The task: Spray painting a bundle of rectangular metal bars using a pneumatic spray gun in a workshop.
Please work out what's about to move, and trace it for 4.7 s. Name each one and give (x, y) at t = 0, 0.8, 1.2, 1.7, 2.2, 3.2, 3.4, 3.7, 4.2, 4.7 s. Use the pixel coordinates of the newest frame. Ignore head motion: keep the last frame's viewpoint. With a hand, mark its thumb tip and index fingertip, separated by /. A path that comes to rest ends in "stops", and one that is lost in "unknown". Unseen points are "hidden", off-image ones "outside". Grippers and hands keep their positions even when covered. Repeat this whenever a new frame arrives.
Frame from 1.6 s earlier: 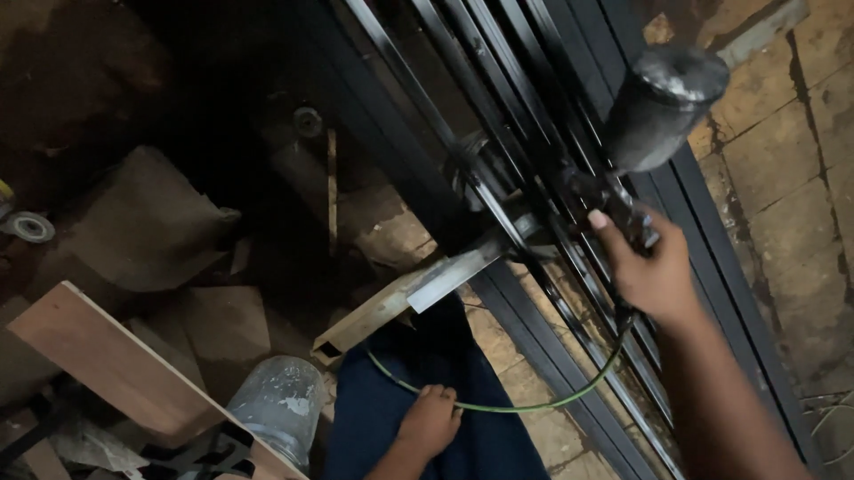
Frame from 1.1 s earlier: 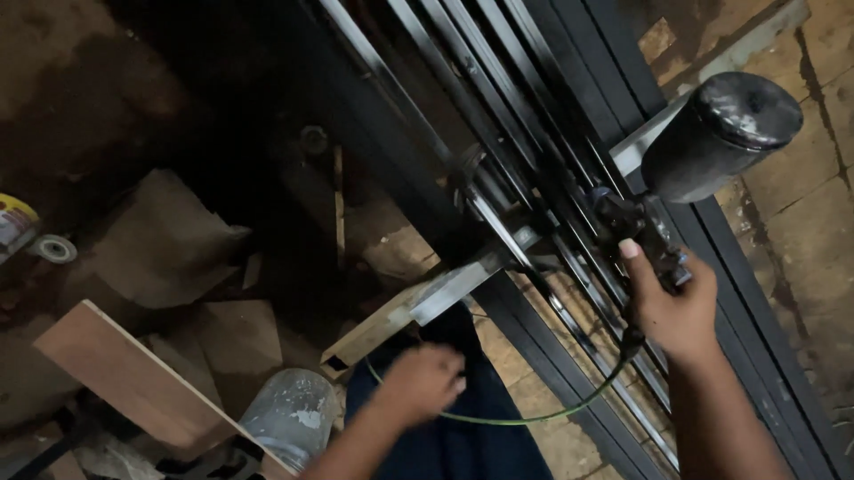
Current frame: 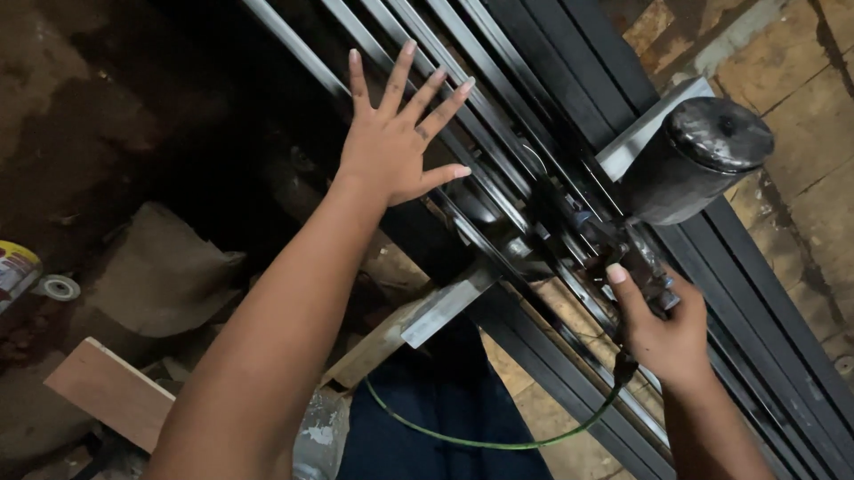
pneumatic spray gun with metal cup: (635, 229) (610, 240) (590, 250) (572, 253) (587, 188) (570, 157) (606, 218) (633, 262) (648, 269) (629, 266)
green air hose: (500, 445) (490, 455) (482, 465) (480, 474) (497, 465) (537, 422) (530, 451) (489, 471) (493, 462) (488, 462)
left hand: (472, 174)/(472, 87) (302, 218)/(251, 193) (350, 287)/(330, 278) (383, 361)/(350, 326) (447, 444)/(446, 408) (439, 420)/(444, 407) (449, 436)/(449, 407) (470, 246)/(424, 180) (489, 128)/(430, 59) (503, 137)/(451, 61)
right hand: (615, 272)/(609, 287) (594, 282)/(601, 309) (574, 292)/(560, 292) (554, 300)/(554, 314) (558, 217)/(573, 248) (537, 189)/(548, 207) (580, 259)/(598, 291) (605, 305)/(611, 330) (620, 312)/(607, 304) (607, 311)/(602, 327)

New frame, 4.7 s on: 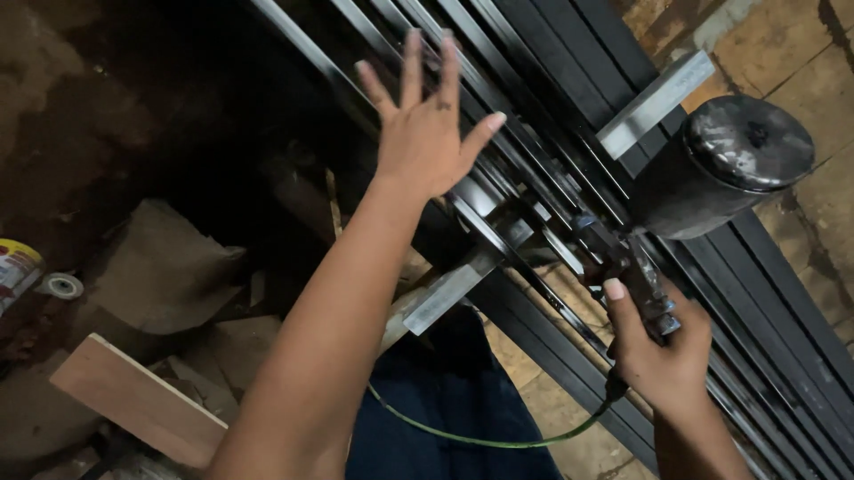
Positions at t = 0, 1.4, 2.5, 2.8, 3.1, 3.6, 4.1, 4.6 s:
pneumatic spray gun with metal cup: (635, 243) (629, 228) (554, 73) (564, 110) (597, 155) (602, 185) (552, 97) (541, 64)
green air hose: (496, 444) (518, 463) (557, 386) (566, 400) (569, 419) (582, 435) (563, 389) (566, 370)
left hand: (504, 117)/(450, 41) (419, 392)/(417, 364) (461, 409)/(462, 398) (465, 413)/(467, 406) (466, 416)/(469, 408) (476, 418)/(479, 411) (466, 402)/(468, 391) (463, 393)/(462, 380)
right hand: (614, 289)/(610, 306) (593, 284)/(593, 278) (524, 99)/(560, 141) (531, 136)/(551, 175) (562, 182)/(569, 198) (578, 218)/(584, 226) (519, 128)/(533, 151) (505, 81)/(538, 116)

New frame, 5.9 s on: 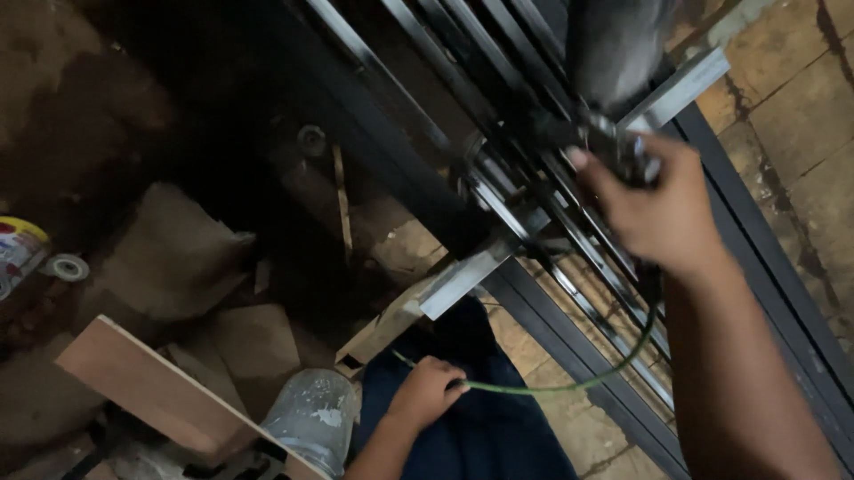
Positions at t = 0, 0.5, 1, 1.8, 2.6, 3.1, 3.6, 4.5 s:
pneumatic spray gun with metal cup: (603, 127) (585, 26) (618, 89) (694, 200) (622, 51) (590, 3) (610, 68) (628, 121)
green air hose: (567, 387) (561, 341) (570, 368) (582, 421) (578, 342) (576, 320) (586, 349) (576, 380)
left hand: (467, 389)/(465, 381) (471, 369)/(470, 360) (471, 373)/(471, 364) (480, 393)/(480, 389) (480, 362)/(479, 353) (481, 351)/(479, 344) (480, 361)/(481, 354) (481, 377)/(482, 371)
right hand: (576, 163)/(586, 190) (545, 54)/(567, 85) (583, 116)/(598, 136) (662, 235)/(674, 260) (581, 80)/(596, 104) (556, 26)/(580, 54) (577, 103)/(594, 123) (600, 159)/(607, 169)

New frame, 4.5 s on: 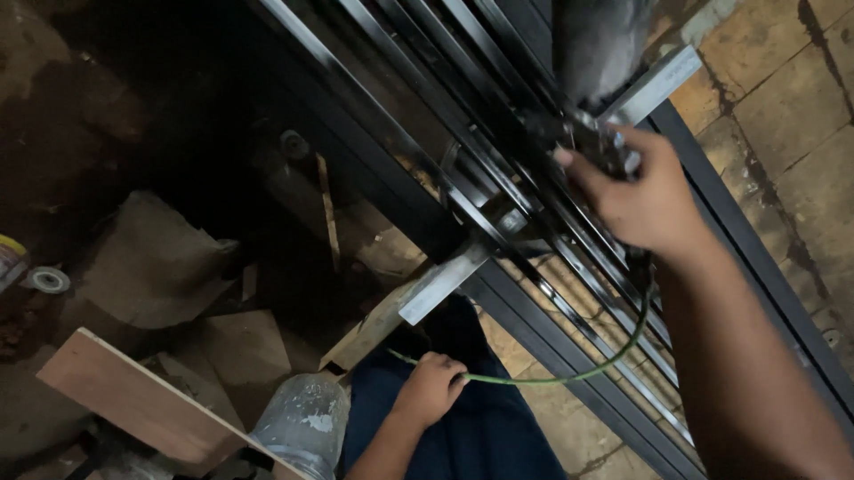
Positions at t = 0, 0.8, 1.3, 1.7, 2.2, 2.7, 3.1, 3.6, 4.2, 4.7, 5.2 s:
pneumatic spray gun with metal cup: (590, 123) (578, 31) (556, 44) (569, 75) (603, 114) (632, 165) (663, 158) (620, 74) (595, 11) (615, 99) outside
green air hose: (560, 380) (552, 325) (562, 339) (564, 350) (565, 371) (576, 397) (575, 396) (579, 346) (585, 297) (571, 276) (582, 283)
left hand: (466, 379)/(467, 373) (460, 358)/(462, 352) (461, 364)/(462, 357) (461, 367)/(462, 360) (463, 370)/(466, 365) (469, 378)/(470, 379) (468, 377)/(469, 376) (467, 356)/(469, 354) (459, 328)/(452, 321) (463, 323)/(458, 316) (465, 326)/(459, 313)
right hand: (563, 162)/(571, 172) (519, 19)/outside (522, 55)/(552, 87) (538, 93)/(552, 122) (571, 133)/(591, 165) (607, 198)/(615, 221) (639, 188)/(648, 211) (587, 95)/(599, 125) (543, 12)/outside (537, 52)/(536, 38) outside

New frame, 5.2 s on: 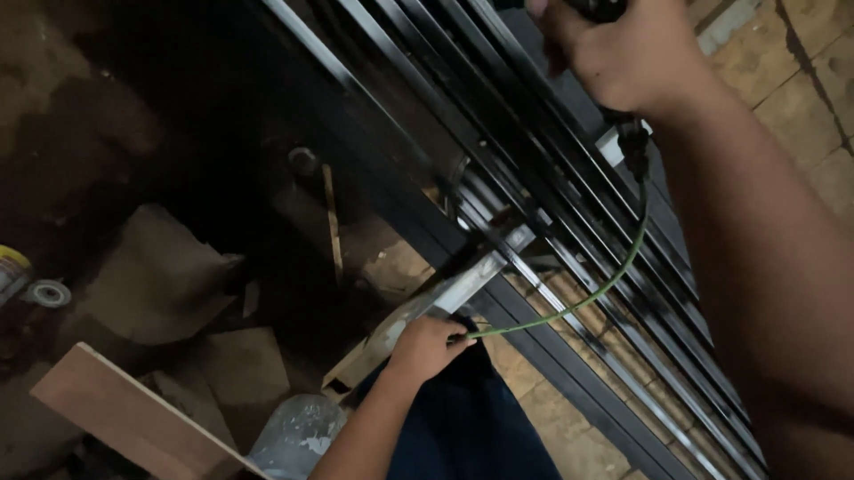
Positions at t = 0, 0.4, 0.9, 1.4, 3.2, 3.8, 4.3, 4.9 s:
pneumatic spray gun with metal cup: (598, 8) (594, 31) (604, 61) (630, 109) hidden (603, 54) (623, 114) (625, 159)
green air hose: (590, 299) (595, 305) (599, 321) (600, 343) (588, 289) (599, 321) (599, 345) (583, 311)
right hand: outside/(545, 17) (546, 29)/(563, 38) (568, 80)/(582, 107) (598, 130)/(602, 151) unknown

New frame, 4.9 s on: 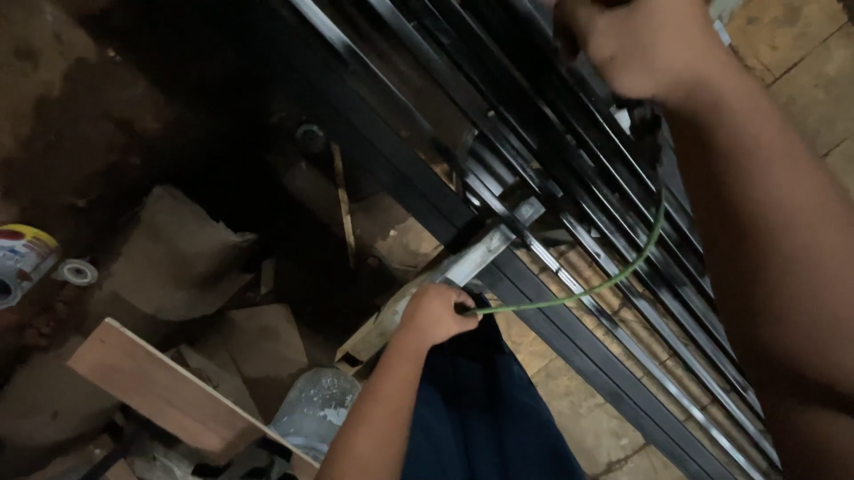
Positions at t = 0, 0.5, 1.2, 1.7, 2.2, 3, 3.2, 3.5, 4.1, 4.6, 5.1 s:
pneumatic spray gun with metal cup: (643, 123) (625, 63) (701, 133) (668, 73) outside (662, 98) (669, 102) outside (665, 48) (655, 94) (631, 15)
green air hose: (598, 287) (607, 316) (616, 342) (615, 308) (612, 277) (605, 263) (609, 266) (615, 273) (621, 306) (618, 321) (616, 292)
right hand: outside/(577, 15) (591, 89)/(604, 85) (677, 168)/(687, 184) (634, 98)/(646, 109) (600, 12)/(624, 8) (613, 8)/(592, 17) outside/(600, 25) outside/(617, 19) (626, 74)/(645, 81) (621, 123)/(634, 122) (593, 36)/(615, 48)

